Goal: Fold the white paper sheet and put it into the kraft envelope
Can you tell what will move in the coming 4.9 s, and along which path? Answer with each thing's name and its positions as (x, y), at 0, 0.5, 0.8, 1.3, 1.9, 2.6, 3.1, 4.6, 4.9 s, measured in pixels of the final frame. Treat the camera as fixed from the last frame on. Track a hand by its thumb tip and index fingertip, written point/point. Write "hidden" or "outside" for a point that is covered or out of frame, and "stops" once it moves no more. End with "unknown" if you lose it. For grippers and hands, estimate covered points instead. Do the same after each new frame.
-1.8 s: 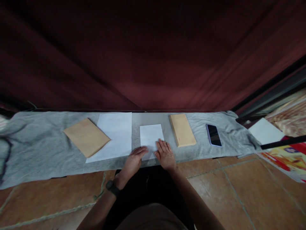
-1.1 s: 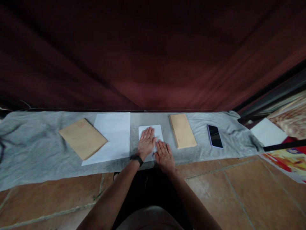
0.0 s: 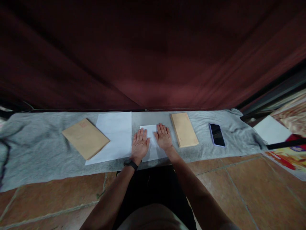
left hand: (148, 139)/(146, 130) (149, 139)/(146, 130) (149, 139)/(146, 130) (158, 154)/(158, 143) (146, 159)/(145, 147) (153, 163)/(154, 151) (149, 160)/(148, 148) (148, 135)/(145, 126) (144, 136)/(141, 127)
right hand: (155, 133)/(157, 125) (154, 147)/(155, 138) (156, 151)/(159, 141) (160, 151)/(160, 141) (160, 151)/(161, 141) (156, 159)/(156, 148) (162, 154)/(162, 144) (160, 147)/(162, 137) (156, 140)/(157, 131)

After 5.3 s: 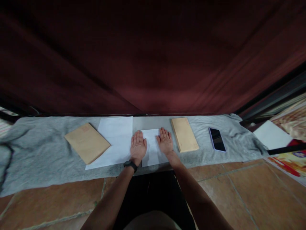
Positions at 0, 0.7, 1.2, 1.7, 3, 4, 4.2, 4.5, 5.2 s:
folded white paper sheet: (153, 146) (156, 145) (157, 140) (155, 154) (153, 143) stops
left hand: (145, 141)/(142, 132) (149, 136)/(147, 137) (142, 144)/(148, 142) (146, 168)/(149, 166) (143, 144)/(141, 144) (143, 141)/(140, 141) (143, 141)/(140, 141) (146, 144)/(145, 141) (152, 150)/(149, 141)
right hand: (158, 137)/(160, 130) (163, 135)/(162, 131) (168, 142)/(166, 138) (168, 163)/(164, 161) (163, 141)/(166, 141) (155, 145)/(156, 137) (155, 145)/(157, 137) (155, 146)/(157, 137) (159, 145)/(160, 137)

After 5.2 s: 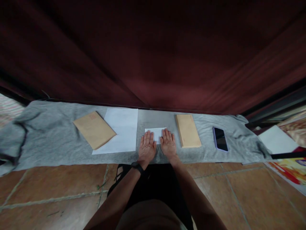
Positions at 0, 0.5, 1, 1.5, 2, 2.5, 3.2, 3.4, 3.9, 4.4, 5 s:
left hand: (155, 143)/(152, 133) (152, 144)/(152, 134) (155, 143)/(153, 134) (156, 142)/(156, 132) (154, 138)/(154, 129) (152, 139)/(149, 130) (152, 139)/(150, 130) (152, 139)/(149, 130) (148, 141)/(146, 133) stops
right hand: (162, 139)/(163, 131) (150, 138)/(151, 131) (159, 138)/(160, 130) (160, 138)/(162, 130) (160, 137)/(163, 129) (161, 137)/(163, 129) (157, 139)/(158, 131) (162, 138)/(164, 131) (165, 139)/(168, 132) (166, 142)/(168, 134) (154, 152)/(154, 142)

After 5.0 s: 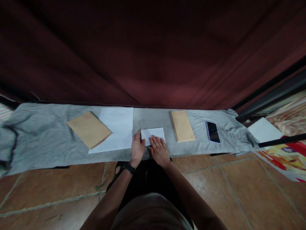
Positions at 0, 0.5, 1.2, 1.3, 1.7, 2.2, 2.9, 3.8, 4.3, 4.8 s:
folded white paper sheet: (153, 136) (153, 136) (152, 136) (152, 136) (152, 136) (152, 136) (152, 136) (153, 136) (155, 132) (156, 128)
left hand: (143, 140)/(140, 130) (153, 154)/(148, 143) (157, 143)/(156, 134) (155, 142)/(153, 133) (150, 143)/(149, 133) (148, 141)/(146, 132) (152, 143)/(153, 133) (144, 147)/(148, 141) (145, 141)/(147, 138) (156, 149)/(157, 137)
right hand: (150, 148)/(150, 139) (154, 148)/(154, 139) (161, 149)/(161, 140) (161, 149)/(161, 140) (152, 141)/(151, 133) (156, 139)/(157, 131) (157, 139)/(157, 131) (160, 143)/(162, 134) (167, 140)/(168, 134) (153, 138)/(151, 133)

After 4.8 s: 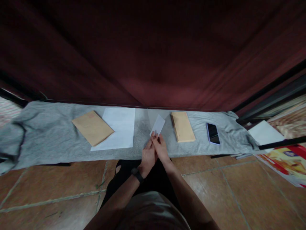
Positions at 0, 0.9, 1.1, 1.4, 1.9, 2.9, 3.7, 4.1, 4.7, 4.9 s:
folded white paper sheet: (157, 128) (152, 139) stops
left hand: (156, 148)/(158, 137) (145, 144)/(142, 136) (144, 146)/(142, 138) (142, 144)/(143, 137) (157, 144)/(154, 135) (152, 146)/(152, 136) (151, 144)/(148, 134) stops
right hand: (154, 137)/(152, 133) (158, 147)/(153, 140) (158, 146)/(155, 138) (154, 144)/(154, 136) (161, 141)/(160, 134) (151, 142)/(150, 135) (159, 142)/(160, 133) (153, 144)/(153, 136) (152, 145)/(152, 136) (156, 144)/(156, 135)

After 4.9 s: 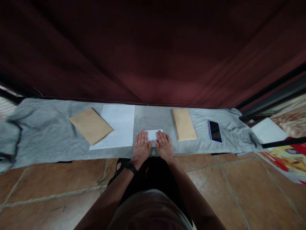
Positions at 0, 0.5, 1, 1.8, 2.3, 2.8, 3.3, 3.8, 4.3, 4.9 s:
left hand: (150, 143)/(147, 133) (149, 143)/(147, 134) (153, 142)/(150, 133) (151, 142)/(147, 133) (150, 143)/(146, 133) (146, 145)/(143, 135) (159, 152)/(159, 142) (156, 153)/(157, 142) (160, 149)/(160, 140) (164, 142)/(166, 135)
right hand: (156, 142)/(157, 133) (159, 141)/(161, 132) (159, 141)/(161, 133) (154, 140)/(154, 132) (161, 140)/(162, 131) (163, 139)/(164, 131) (164, 139)/(164, 131) (157, 148)/(156, 139) (163, 148)/(161, 139) (165, 152)/(162, 144)

